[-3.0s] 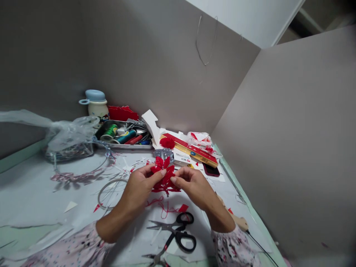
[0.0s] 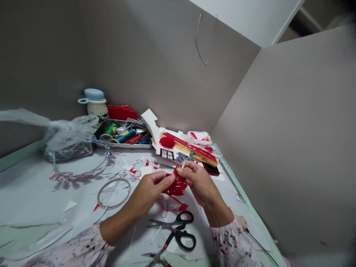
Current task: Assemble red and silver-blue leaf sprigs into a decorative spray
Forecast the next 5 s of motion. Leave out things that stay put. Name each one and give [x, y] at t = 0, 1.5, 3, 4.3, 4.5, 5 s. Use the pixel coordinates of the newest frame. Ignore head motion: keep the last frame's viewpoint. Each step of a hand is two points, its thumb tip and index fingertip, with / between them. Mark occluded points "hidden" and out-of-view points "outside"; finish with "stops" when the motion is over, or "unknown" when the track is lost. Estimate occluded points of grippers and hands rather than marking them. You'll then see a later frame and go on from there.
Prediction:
red and silver-blue leaf spray: [176, 182] [182, 180] [179, 178] [175, 175] [175, 175] [173, 173]
left hand: [176, 177]/[178, 187] [180, 191]/[183, 187] [176, 182]/[177, 182] [173, 178]/[175, 176] [174, 179]/[174, 177] [171, 178]/[167, 181]
right hand: [177, 170]/[182, 168] [186, 163]/[186, 165] [188, 161]/[188, 160] [176, 170]/[178, 166] [175, 170]/[178, 165] [172, 171]/[177, 165]

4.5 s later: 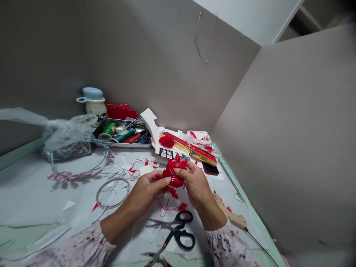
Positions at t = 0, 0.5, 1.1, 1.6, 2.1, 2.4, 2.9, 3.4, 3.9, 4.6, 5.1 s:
red and silver-blue leaf spray: [175, 174] [172, 173] [176, 172] [177, 173] [178, 174] [176, 174] [177, 174] [175, 173] [179, 177] [176, 182] [176, 179]
left hand: [173, 179]/[174, 177] [170, 178]/[167, 181] [171, 176]/[171, 176] [170, 174]/[167, 180] [173, 178]/[173, 175] [181, 189]/[177, 180] [176, 181]/[177, 179] [175, 182]/[178, 177] [178, 188]/[181, 180] [177, 184]/[178, 188] [176, 181]/[177, 182]
right hand: [175, 169]/[177, 164] [172, 170]/[176, 164] [175, 167]/[178, 162] [178, 166]/[181, 161] [179, 167]/[180, 162] [178, 167]/[179, 163] [176, 171]/[178, 164] [188, 158]/[181, 164] [187, 160]/[184, 161] [185, 161]/[181, 167] [183, 161]/[182, 175]

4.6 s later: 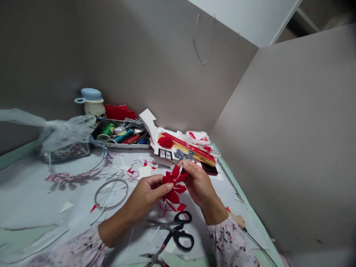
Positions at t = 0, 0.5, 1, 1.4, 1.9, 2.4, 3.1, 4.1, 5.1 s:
red and silver-blue leaf spray: [175, 182] [174, 180] [173, 184] [172, 186] [168, 175] [173, 175] [176, 173] [176, 175] [170, 172]
left hand: [175, 185]/[176, 188] [174, 181]/[175, 183] [176, 184]/[174, 190] [176, 186]/[175, 190] [166, 168]/[172, 170] [172, 180]/[174, 173] [170, 175]/[170, 176] [171, 176]/[170, 175] [168, 174]/[165, 177]
right hand: [184, 162]/[179, 168] [182, 161]/[180, 175] [178, 167]/[180, 174] [174, 171]/[173, 165] [184, 158]/[177, 172] [186, 157]/[180, 164] [174, 172]/[176, 163] [176, 169]/[179, 163] [170, 174]/[173, 165]

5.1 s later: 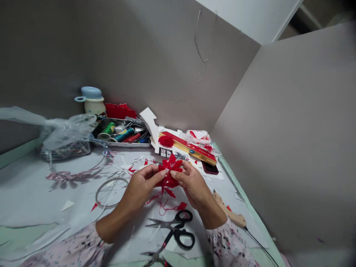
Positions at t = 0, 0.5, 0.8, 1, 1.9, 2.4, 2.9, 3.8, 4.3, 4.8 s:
red and silver-blue leaf spray: [171, 171] [170, 172] [171, 172] [171, 173] [172, 177] [173, 177] [172, 173] [170, 173] [173, 169] [179, 176]
left hand: [169, 172]/[166, 175] [169, 174]/[169, 173] [172, 178]/[171, 175] [171, 178]/[171, 172] [168, 174]/[172, 169] [169, 175]/[174, 172] [171, 178]/[173, 175] [172, 178]/[172, 176] [171, 175]/[172, 172] [178, 180]/[177, 179]
right hand: [171, 173]/[173, 164] [169, 174]/[172, 165] [172, 170]/[173, 165] [181, 160]/[176, 165] [177, 165]/[178, 170] [178, 166]/[179, 170] [181, 161]/[180, 165] [177, 170]/[172, 167] [237, 214]/[230, 210] [237, 216]/[230, 204]

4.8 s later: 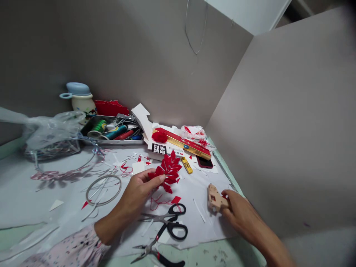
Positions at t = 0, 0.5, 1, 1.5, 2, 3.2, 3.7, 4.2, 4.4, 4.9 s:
red and silver-blue leaf spray: [169, 171] [184, 184] [195, 187] [195, 188] [194, 189] [178, 174] [176, 180] [174, 181] stops
beige hot glue gun: [218, 200] [234, 204] [227, 204] [226, 204] [225, 204] [216, 201] [210, 210] stops
left hand: [167, 175]/[167, 174] [186, 188]/[182, 191] [198, 192]/[194, 196] [197, 194]/[195, 198] [197, 193]/[195, 198] [176, 180]/[174, 181] [174, 184]/[173, 184] stops
right hand: [228, 207]/[222, 196] [229, 216]/[218, 203] [226, 219]/[215, 214] [225, 220]/[218, 221] [224, 218]/[219, 221] [223, 210]/[217, 197] [196, 173]/[190, 173] [182, 172]/[178, 176] [181, 173]/[178, 177] [180, 175]/[177, 179]

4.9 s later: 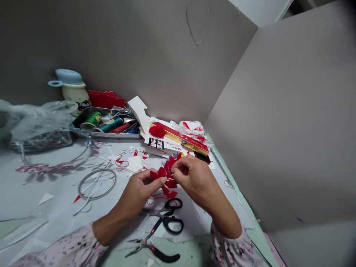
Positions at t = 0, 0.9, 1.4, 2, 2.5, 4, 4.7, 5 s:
right hand: [176, 170]/[173, 174] [175, 169]/[167, 164] [174, 170]/[168, 165] [176, 170]/[166, 167] [173, 168]/[167, 166] [174, 168]/[163, 161] stops

